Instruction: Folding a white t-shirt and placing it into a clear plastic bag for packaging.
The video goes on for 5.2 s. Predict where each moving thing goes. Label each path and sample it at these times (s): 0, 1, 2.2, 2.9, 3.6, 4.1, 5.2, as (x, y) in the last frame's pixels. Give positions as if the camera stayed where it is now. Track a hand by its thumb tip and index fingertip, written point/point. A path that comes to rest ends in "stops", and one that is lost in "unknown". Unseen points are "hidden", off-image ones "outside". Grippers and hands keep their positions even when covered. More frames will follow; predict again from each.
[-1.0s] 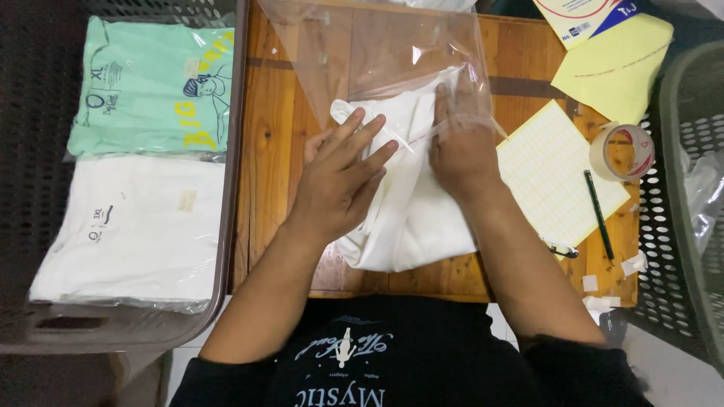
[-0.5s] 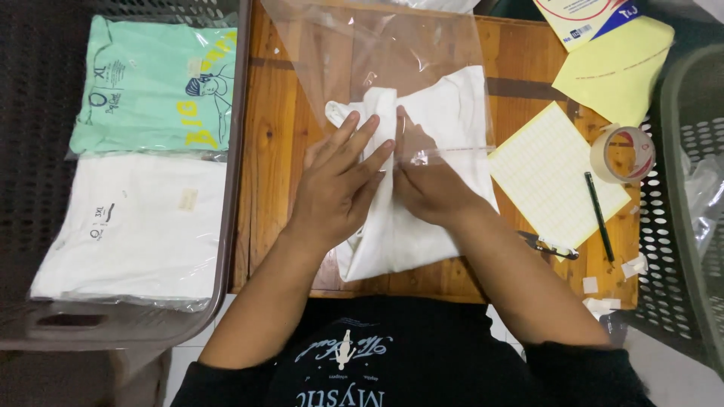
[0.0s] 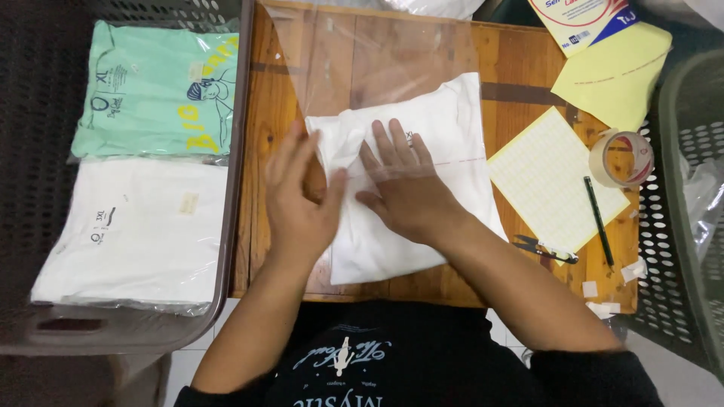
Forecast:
white t-shirt: (407, 181) (404, 181) (404, 194) (401, 195) (399, 192) stops
clear plastic bag: (385, 90) (380, 94) (389, 97) (387, 96) (386, 100) (387, 97) (401, 108)
left hand: (341, 172)/(318, 133) (319, 149)/(311, 131) (347, 177)/(353, 159) (375, 172)/(372, 157) (370, 179)/(369, 167) (376, 192)/(356, 153) (342, 153)/(332, 142)
right hand: (358, 192)/(361, 149) (465, 176)/(495, 158) (364, 237)/(371, 194) (331, 206)/(330, 159) (334, 191)/(317, 144) (331, 190)/(330, 135) (457, 148)/(473, 123)

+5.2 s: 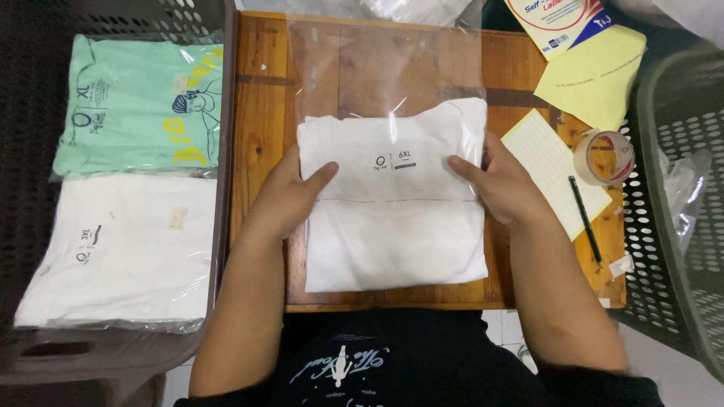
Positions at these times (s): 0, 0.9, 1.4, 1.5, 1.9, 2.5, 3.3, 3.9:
white t-shirt: (394, 198) (396, 235) (394, 216) (399, 218) (396, 243) (389, 188) stops
clear plastic bag: (389, 119) (399, 163) (396, 143) (396, 140) (394, 170) (390, 134) stops
left hand: (333, 165)/(322, 154) (342, 256)/(315, 218) (331, 210)/(314, 189) (321, 211)/(313, 191) (329, 260)/(319, 220) (329, 230)/(295, 183) (336, 226)/(315, 193) (336, 225)/(310, 182)
right hand: (445, 157)/(460, 131) (461, 249)/(460, 220) (477, 215)/(464, 181) (480, 209)/(465, 187) (475, 267)/(459, 245) (457, 229)/(457, 195) (398, 283)/(384, 260) (398, 258)/(366, 232)

